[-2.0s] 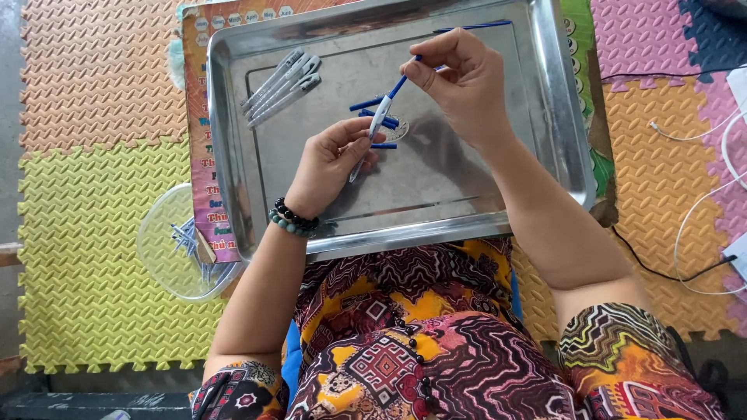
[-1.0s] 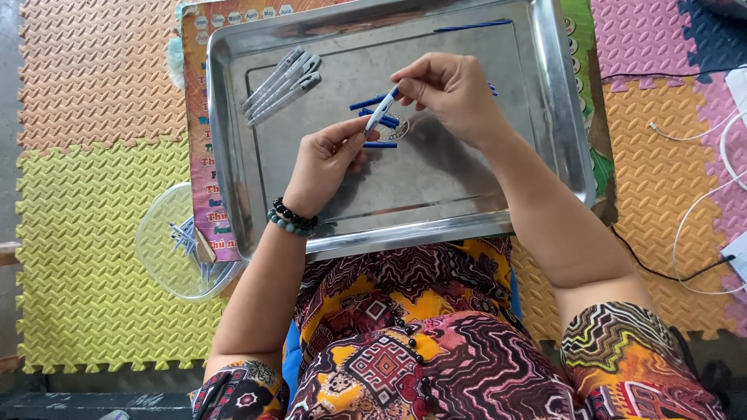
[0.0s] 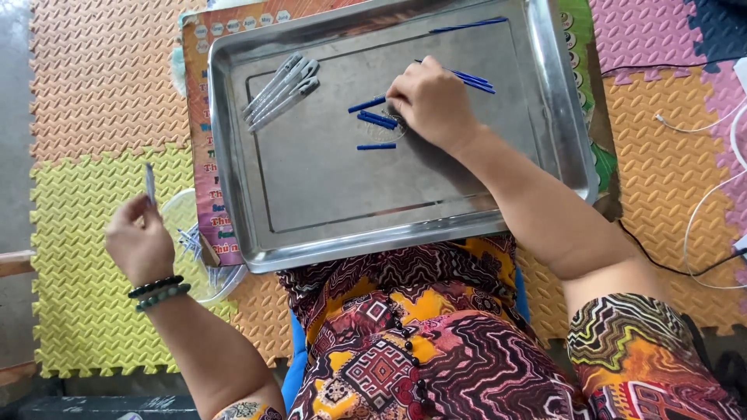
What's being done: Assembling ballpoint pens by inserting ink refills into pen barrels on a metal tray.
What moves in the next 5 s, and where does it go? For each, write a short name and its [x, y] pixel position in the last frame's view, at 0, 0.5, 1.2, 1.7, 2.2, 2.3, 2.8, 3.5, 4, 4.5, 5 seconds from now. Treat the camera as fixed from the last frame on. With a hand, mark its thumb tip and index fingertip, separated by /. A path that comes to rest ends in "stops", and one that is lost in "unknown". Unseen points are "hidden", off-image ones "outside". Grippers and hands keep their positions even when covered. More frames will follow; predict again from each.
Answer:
white pen barrel: hidden [240, 114] [364, 122] [368, 122] [350, 118] [350, 118] [355, 119] [360, 124] [364, 130] [340, 121] [344, 123]
blue ink refill: [465, 81] [465, 81] [465, 81] [465, 81] [448, 75] [450, 77] [405, 79] [408, 81] hidden hidden hidden
left hand: [154, 206]/[151, 196] [237, 113]/[245, 103] [361, 146]/[363, 133] [366, 147]/[366, 134] [352, 141]/[347, 127] [351, 141]/[348, 128] [355, 143]/[351, 132] [357, 145]/[355, 136] [362, 154]/[358, 141] [351, 138]/[341, 116] [350, 142]/[343, 120]
right hand: [389, 100]/[394, 100] [394, 114]/[400, 113] [396, 70]/[405, 64] [382, 100]/[385, 93] [450, 77]/[454, 75] [450, 77]/[455, 77] [407, 74]/[410, 74] [408, 75]/[409, 71] [387, 99]/[368, 95] [380, 119]/[386, 118] [389, 126]/[392, 124]

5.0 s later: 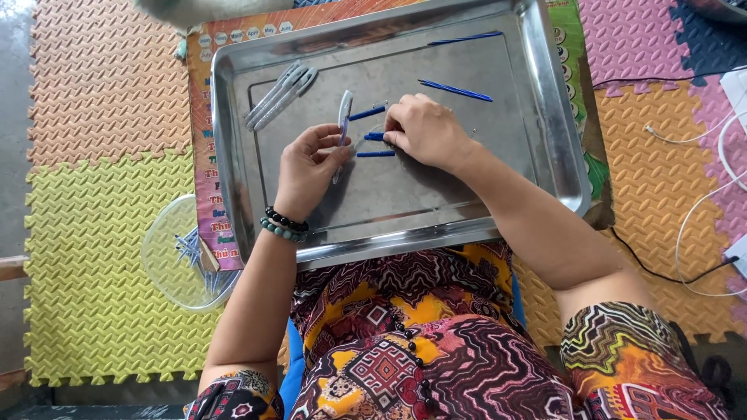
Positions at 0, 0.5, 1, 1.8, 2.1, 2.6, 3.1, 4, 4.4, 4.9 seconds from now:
white pen barrel: [343, 131] [354, 131] [360, 136] [363, 135] [361, 133] [362, 133] [360, 132] hidden hidden hidden
white pen barrel: [273, 93] [273, 93] [273, 93] [273, 93] [273, 93] [273, 93] [273, 93] [273, 93] [274, 97] [321, 113]
short blue pen plunger: [381, 135] [390, 96] [395, 96] [391, 99] [386, 104] hidden hidden hidden hidden hidden
small metal spring: hidden hidden hidden hidden hidden hidden hidden [464, 142] [461, 84] [418, 66]
left hand: [349, 149]/[343, 128] [355, 153]/[354, 137] [355, 157]/[356, 139] [358, 156]/[360, 138] [354, 154]/[357, 136] [354, 156]/[357, 138] [348, 155]/[354, 135] [196, 132]/[195, 116] [259, 109]/[260, 112] [334, 132]/[339, 109]
right hand: [388, 134]/[390, 132] [396, 93]/[393, 92] [392, 93]/[402, 78] [393, 94]/[395, 88] [389, 105]/[385, 97] [385, 108]/[389, 109] [381, 101]/[379, 103] [470, 148]/[463, 141] [464, 95]/[458, 82] [413, 58]/[421, 52]

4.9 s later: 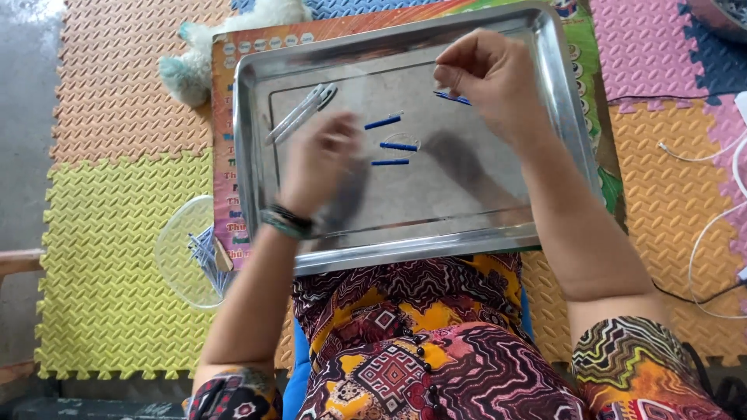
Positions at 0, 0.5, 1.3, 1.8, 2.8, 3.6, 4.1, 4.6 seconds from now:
white pen barrel: [339, 122] [395, 143] [395, 142] [372, 129] [375, 135] [352, 127] [370, 134] [379, 141]
short blue pen plunger: [399, 146] [399, 146] [399, 146] [399, 146] [399, 146] [399, 146] [413, 99] [418, 106]
blue ink refill: [459, 99] hidden hidden [467, 104] [427, 104] hidden hidden hidden
small metal spring: [437, 79] [408, 108] hidden hidden hidden hidden hidden hidden
left hand: [350, 140]/[356, 118] [388, 169]/[394, 146] [382, 166]/[388, 140] [367, 154]/[368, 132] [362, 156]/[370, 137] [356, 152]/[355, 117] [357, 157]/[365, 131] [358, 164]/[375, 136]
right hand: [431, 72]/[439, 66] [408, 102]/[417, 96] [407, 107]/[414, 104] [463, 105]/[469, 103] [429, 102]/[427, 97] [408, 133]/[402, 123] [424, 100]/[426, 98] [418, 103]/[419, 89]

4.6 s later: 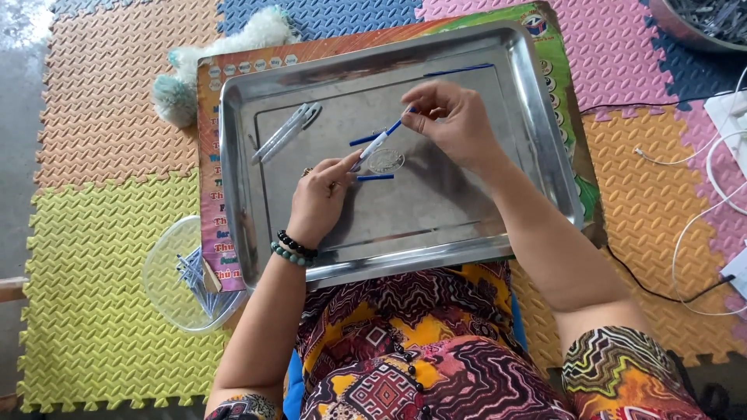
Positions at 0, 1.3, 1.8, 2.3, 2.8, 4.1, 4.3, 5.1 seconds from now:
white pen barrel: [280, 133] [280, 133] [280, 133] [280, 133] [280, 133] [330, 131] [329, 119] [361, 172]
white pen barrel: [291, 134] [291, 134] [291, 134] [291, 134] [291, 134] [327, 142] [331, 136] [331, 136]
left hand: [345, 178]/[360, 150] [360, 181]/[367, 157] [358, 180]/[366, 157] [336, 176]/[344, 152] [176, 269]/[168, 253] [365, 124]/[363, 117] [353, 117]/[356, 104] [367, 153]/[372, 136]
right hand: [399, 118]/[400, 105] [389, 127]/[389, 128] [388, 128]/[394, 134] [391, 121]/[387, 113] [379, 130]/[371, 127] [396, 151]/[398, 142] [403, 120]/[406, 114] [396, 134]/[390, 119]

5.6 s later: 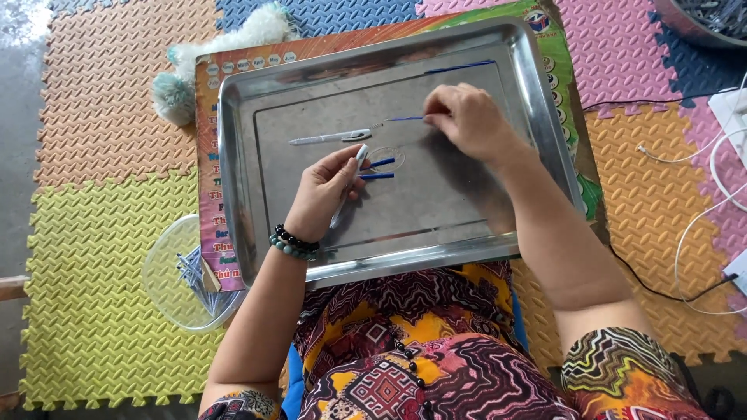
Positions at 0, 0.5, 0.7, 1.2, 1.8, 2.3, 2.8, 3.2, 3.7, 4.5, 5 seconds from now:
white pen barrel: [349, 184] [352, 180] [352, 181] [346, 178] [350, 187] [359, 196] [366, 197] [365, 196] [365, 197] hidden hidden
short blue pen plunger: [379, 162] [379, 162] [379, 162] [379, 162] [381, 132] [383, 143] [381, 143] [377, 150] hidden hidden hidden
blue ink refill: [423, 118] [400, 134] [398, 137] hidden hidden hidden hidden hidden hidden hidden hidden
small metal spring: [378, 125] [378, 125] [378, 125] [378, 125] [378, 125] [378, 125] [378, 125] [378, 125] [378, 125] [379, 129] [394, 110]
left hand: [353, 159]/[360, 146] [355, 161]/[361, 147] [357, 162]/[362, 147] [348, 155]/[353, 132] [356, 163]/[362, 147] [366, 173]/[377, 161] [368, 174]/[381, 160] [369, 171]/[379, 157] [369, 171]/[380, 159] [163, 222]/[145, 207] [343, 144]/[351, 130]
right hand: [426, 122]/[427, 119] [401, 132]/[404, 127] [401, 133]/[404, 128] [374, 134]/[363, 113] [395, 125]/[398, 124] [388, 132]/[385, 125] [383, 139]/[379, 130] [369, 149]/[371, 146] [370, 156]/[376, 154] [380, 129]/[383, 126] [400, 111]/[398, 109]

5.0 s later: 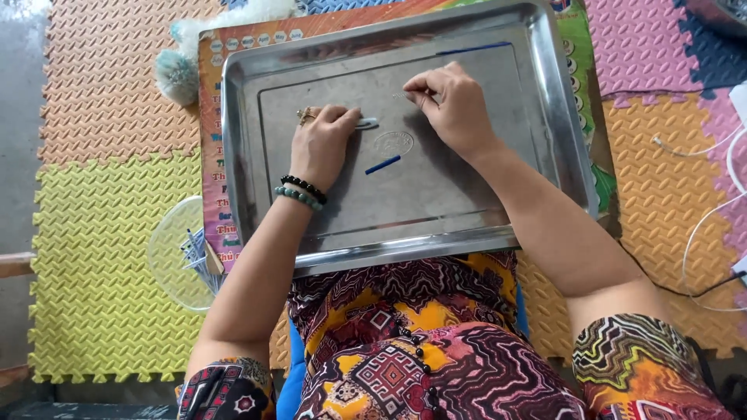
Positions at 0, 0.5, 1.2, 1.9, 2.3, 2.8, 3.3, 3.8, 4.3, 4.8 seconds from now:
white pen barrel: [341, 124] [364, 154] [366, 162] [358, 159] [359, 160] [361, 163] [352, 150] [357, 156] [362, 163] [365, 163]
short blue pen plunger: [383, 165] [383, 165] [383, 165] [383, 165] [383, 165] [383, 165] [383, 165] [392, 108] [395, 113] [398, 116]
blue ink refill: [473, 49] [473, 49] [473, 49] [461, 65] [409, 99] [410, 99] hidden hidden hidden hidden
small metal spring: [404, 92] [389, 105] [388, 115] hidden hidden hidden hidden hidden hidden hidden
left hand: [350, 127]/[358, 112] [371, 144]/[376, 132] [371, 152]/[381, 139] [356, 142]/[369, 127] [361, 145]/[370, 127] [365, 151]/[376, 135] [350, 136]/[356, 110] [357, 140]/[362, 115] [365, 151]/[373, 126] [367, 153]/[375, 127]
right hand: [410, 93]/[408, 91] [394, 102]/[394, 100] [391, 119]/[384, 108] [458, 63]/[460, 58] [411, 89]/[414, 93] [418, 82]/[409, 89] [380, 133]/[385, 126] [396, 108]/[398, 106] [402, 104]/[403, 106] [401, 109]/[406, 110]

